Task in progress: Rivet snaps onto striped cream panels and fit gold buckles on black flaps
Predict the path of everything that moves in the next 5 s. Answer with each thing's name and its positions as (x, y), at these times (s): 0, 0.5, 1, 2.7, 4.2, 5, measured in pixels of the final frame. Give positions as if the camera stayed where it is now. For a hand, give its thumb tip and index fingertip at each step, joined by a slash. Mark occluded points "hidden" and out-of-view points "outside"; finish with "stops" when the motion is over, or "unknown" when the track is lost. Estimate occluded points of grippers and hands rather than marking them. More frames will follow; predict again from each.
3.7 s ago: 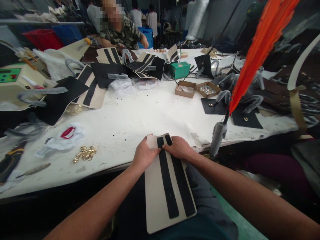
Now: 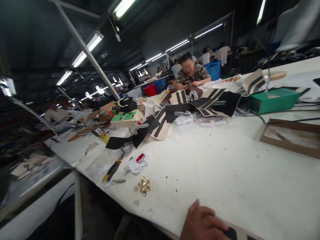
cream and black striped panel: (242, 235) outside outside outside outside outside
bunch of small silver snaps: hidden hidden (292, 170) (297, 178) stops
left hand: outside outside/(227, 230) outside/(229, 228) outside/(227, 236) outside/(231, 229) outside/(231, 229)

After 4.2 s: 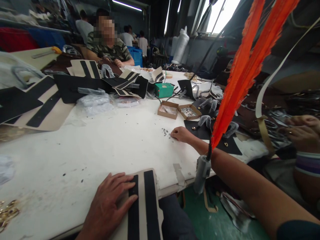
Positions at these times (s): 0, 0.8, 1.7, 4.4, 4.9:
cream and black striped panel: (142, 210) (142, 208) (142, 207) outside outside
single silver snap: hidden hidden (173, 132) (192, 133) (153, 207)
right hand: (172, 136)/(173, 138) (175, 132)/(174, 134) (175, 134)/(175, 134) (194, 134)/(195, 138) (155, 209)/(155, 210)

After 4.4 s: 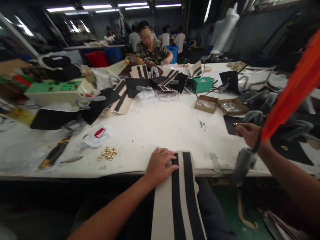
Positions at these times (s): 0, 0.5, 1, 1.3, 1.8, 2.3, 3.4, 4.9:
cream and black striped panel: (178, 200) (179, 203) (178, 206) (177, 205) (178, 203) (176, 203) (176, 203) (178, 200)
grey electric screwdriver: (243, 166) (243, 166) (243, 166) (243, 166) (243, 166) (247, 163) (191, 141) (215, 147)
single silver snap: (235, 125) (193, 172) (176, 161) stops
right hand: (238, 126)/(238, 130) (195, 173)/(193, 175) (178, 162)/(176, 163) (178, 162)/(178, 163) (208, 169)/(213, 169) (233, 163)/(237, 166) (171, 147)/(177, 152) (200, 155)/(199, 153)

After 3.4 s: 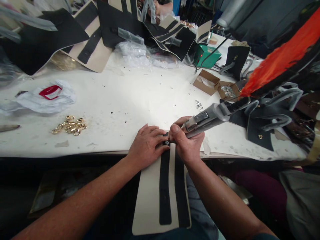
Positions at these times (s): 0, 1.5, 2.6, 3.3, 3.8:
cream and black striped panel: (162, 185) (164, 180) outside (106, 194) (92, 197)
grey electric screwdriver: (202, 122) (224, 129) (225, 151) stops
gold buckle: hidden hidden hidden (71, 130) (89, 130)
left hand: (168, 146)/(169, 139) (168, 145)/(169, 139) (36, 219)/(114, 186) (65, 196)/(68, 182) (55, 197)/(69, 185)
right hand: (171, 126)/(175, 134) (211, 141)/(202, 137) outside (74, 134)/(75, 131) (86, 133)/(94, 135)

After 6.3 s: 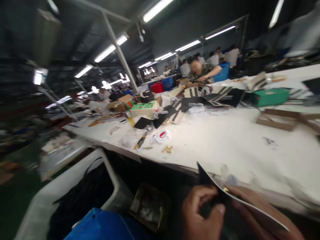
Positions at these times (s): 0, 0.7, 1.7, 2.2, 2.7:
cream and black striped panel: (235, 203) (234, 187) (222, 188) (223, 181) (224, 174)
gold buckle: (225, 189) (233, 178) hidden hidden hidden
left hand: (216, 201)/(214, 196) (225, 184)/(226, 175) (220, 160)/(219, 156) (221, 159)/(221, 153) (223, 160)/(221, 157)
right hand: (236, 207)/(224, 192) (244, 183)/(233, 181) (227, 161)/(230, 164) (226, 159)/(231, 160) outside

